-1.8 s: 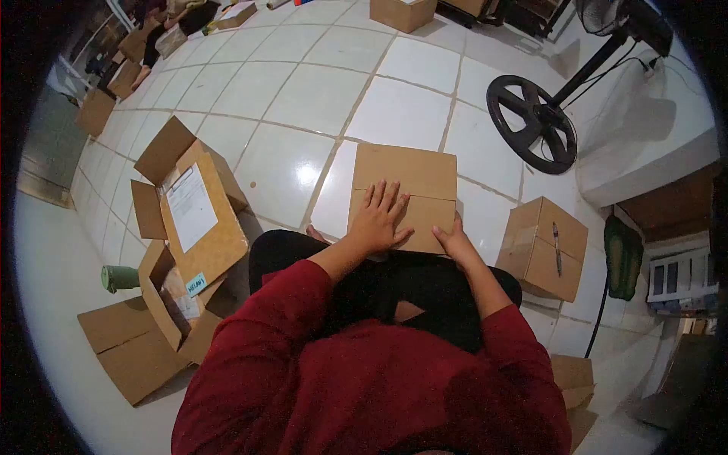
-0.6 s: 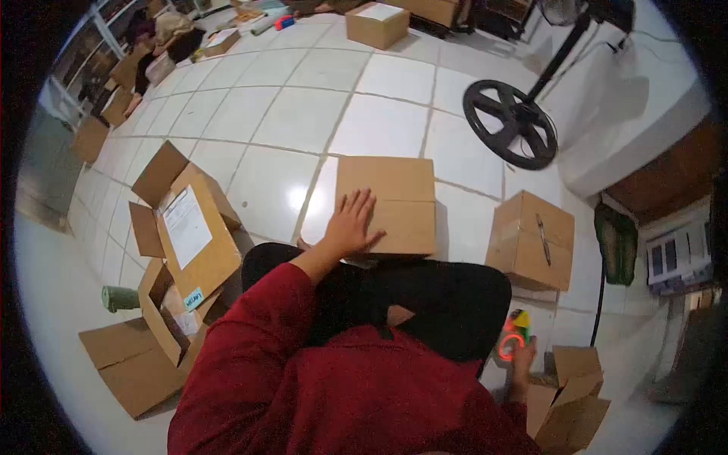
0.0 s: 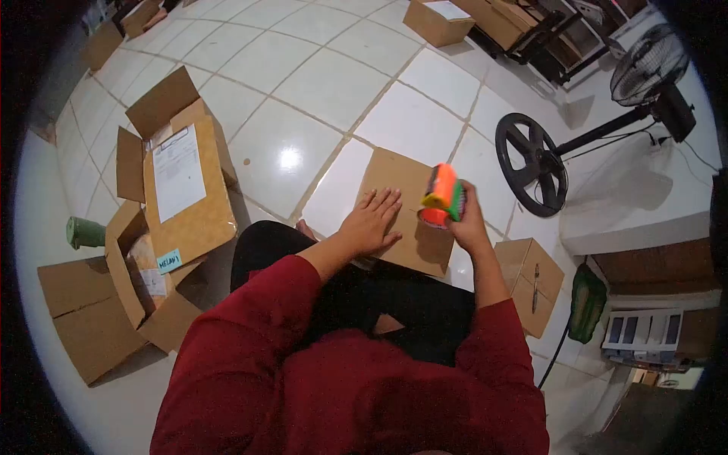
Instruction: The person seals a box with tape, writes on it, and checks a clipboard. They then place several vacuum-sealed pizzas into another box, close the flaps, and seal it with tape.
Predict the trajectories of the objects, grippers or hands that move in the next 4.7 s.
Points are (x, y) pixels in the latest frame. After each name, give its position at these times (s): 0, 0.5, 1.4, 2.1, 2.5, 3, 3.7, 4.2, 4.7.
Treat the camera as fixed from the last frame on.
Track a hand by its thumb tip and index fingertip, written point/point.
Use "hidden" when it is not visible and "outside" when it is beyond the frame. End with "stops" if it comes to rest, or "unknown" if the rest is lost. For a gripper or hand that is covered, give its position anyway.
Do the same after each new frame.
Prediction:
orange and green tape dispenser: (441, 197) (418, 200) (395, 195) (381, 190) (419, 199) (480, 228) (488, 242) (492, 250) (467, 248)
left hand: (399, 233)/(398, 200) (400, 188)/(408, 194) (348, 175)/(351, 182) (335, 215)/(343, 180) (367, 228)/(383, 176) (406, 227)/(418, 182) unknown
right hand: (439, 215)/(452, 184) (426, 220)/(439, 188) (419, 212)/(397, 182) (391, 207)/(381, 177) (430, 216)/(414, 194) (483, 246)/(473, 222) (496, 256)/(485, 235) (503, 262)/(489, 245) (458, 239)/(454, 231)

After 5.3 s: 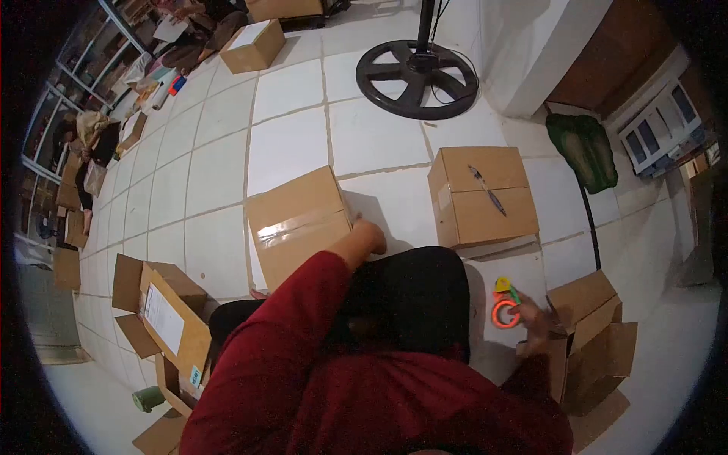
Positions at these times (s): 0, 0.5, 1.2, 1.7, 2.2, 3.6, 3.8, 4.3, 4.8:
closed brown cardboard box: (300, 225) (306, 229) (331, 217) (331, 220) hidden (329, 220) stops
black and clear pen: (487, 190) (483, 184) (308, 189) (305, 194) (301, 196) (306, 192) (303, 191) (292, 203) (297, 199)
left hand: (378, 246)/(378, 238) (273, 251)/(253, 236) (302, 240)/(290, 242) (296, 236)/(290, 241) unknown
right hand: (508, 311)/(507, 292) (496, 194)/(504, 191) (273, 194)/(275, 189) (274, 205)/(278, 204) (269, 207)/(274, 206) (277, 201)/(281, 202) (273, 202)/(278, 200) (264, 217)/(267, 216) (270, 213)/(274, 212)

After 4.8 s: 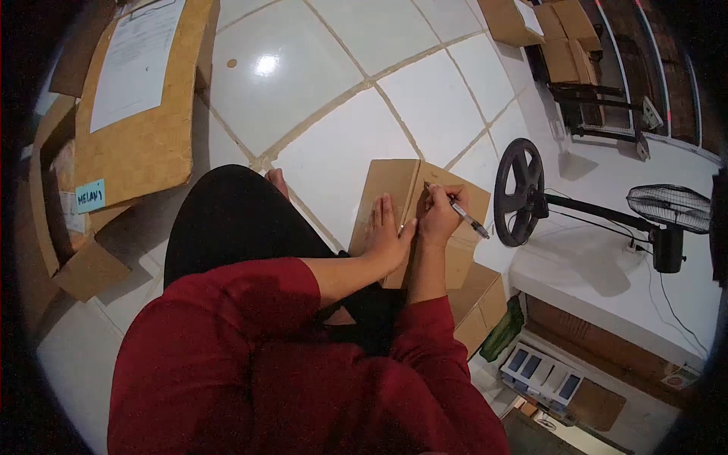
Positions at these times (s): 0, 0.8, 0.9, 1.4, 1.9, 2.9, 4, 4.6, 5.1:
right hand: (436, 184)/(443, 195) (438, 185)/(445, 194) (440, 184)/(447, 195) (441, 185)/(448, 196) (444, 188)/(453, 197) (453, 191)/(460, 201) (432, 191)/(440, 201) stops

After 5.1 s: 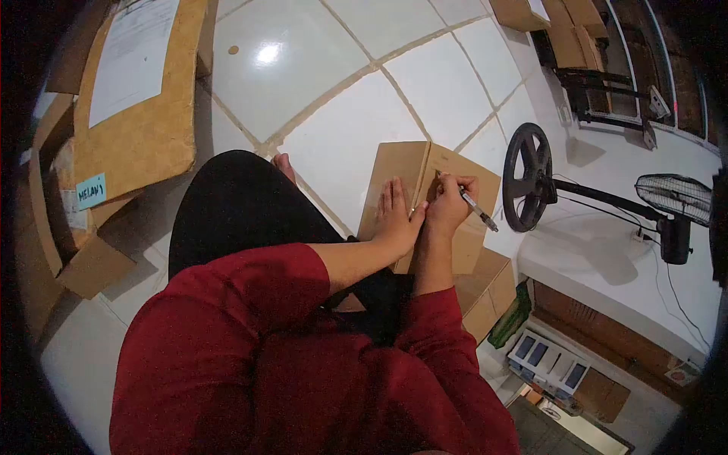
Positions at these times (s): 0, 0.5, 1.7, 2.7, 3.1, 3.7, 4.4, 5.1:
closed brown cardboard box: (431, 208) (430, 209) (432, 209) (433, 208) (450, 218) (473, 234) (493, 250) (566, 361)
black and clear pen: (470, 202) (470, 203) (478, 204) (479, 203) (510, 235) (484, 238) (487, 255) (558, 350)
left hand: (424, 205)/(394, 178) (424, 206)/(394, 178) (423, 206)/(392, 179) (425, 205)/(393, 179) (423, 228)/(401, 189) (435, 216)/(415, 171) (460, 217)/(454, 185) (547, 347)/(560, 305)
right hand: (447, 174)/(454, 182) (449, 176)/(454, 184) (455, 177)/(463, 188) (457, 176)/(467, 186) (510, 222)/(516, 214) (482, 238)/(472, 238) (488, 259)/(492, 251) (559, 347)/(557, 343)

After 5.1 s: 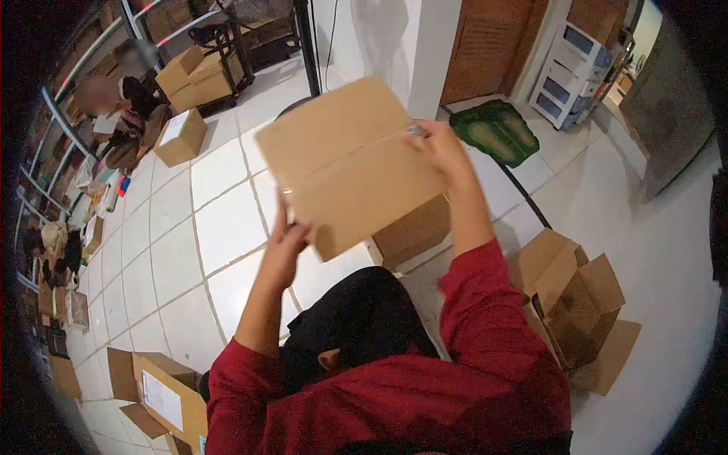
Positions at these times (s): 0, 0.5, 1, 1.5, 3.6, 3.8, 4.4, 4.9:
closed brown cardboard box: (350, 166) (419, 177) (390, 186) (334, 231) stops
black and clear pen: (416, 132) (461, 147) (454, 149) hidden (302, 345) (297, 340) (248, 353) (296, 339)
brown clipboard with printed form: (171, 404) (171, 404) (171, 404) (171, 404) (175, 371) (168, 373) (116, 354) (235, 346)
left hand: (308, 222)/(283, 195) (396, 228)/(368, 195) (400, 245)/(370, 213) (251, 301)/(242, 279) (162, 388)/(163, 388) (153, 387)/(151, 390) (108, 388)/(102, 379) (191, 367)/(189, 345)
right hand: (402, 137)/(405, 136) (451, 152)/(453, 159) (442, 154)/(447, 157) (456, 145)/(458, 136) (279, 342)/(275, 333) (273, 338)/(270, 329) (223, 352)/(216, 332) (264, 326)/(263, 315)

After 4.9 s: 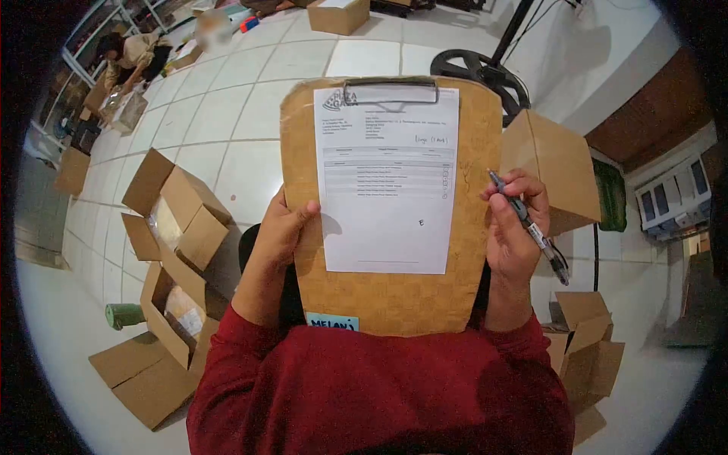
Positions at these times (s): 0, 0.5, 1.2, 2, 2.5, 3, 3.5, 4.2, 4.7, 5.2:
black and clear pen: (530, 226) (529, 245) (511, 247) (512, 248) (517, 251) (514, 261) (513, 264) (515, 261) (541, 276) (513, 300)
left hand: (315, 197)/(314, 176) (338, 216)/(337, 193) (337, 222)/(338, 200) stops
right hand: (497, 199)/(510, 188) (491, 205)/(508, 207) (479, 211)/(494, 217) (479, 207)/(493, 215) (480, 212)/(496, 220) (479, 220)/(493, 229) (478, 225)/(493, 233) (482, 220)/(495, 228) (516, 238)/(514, 218) (469, 286)/(465, 260)

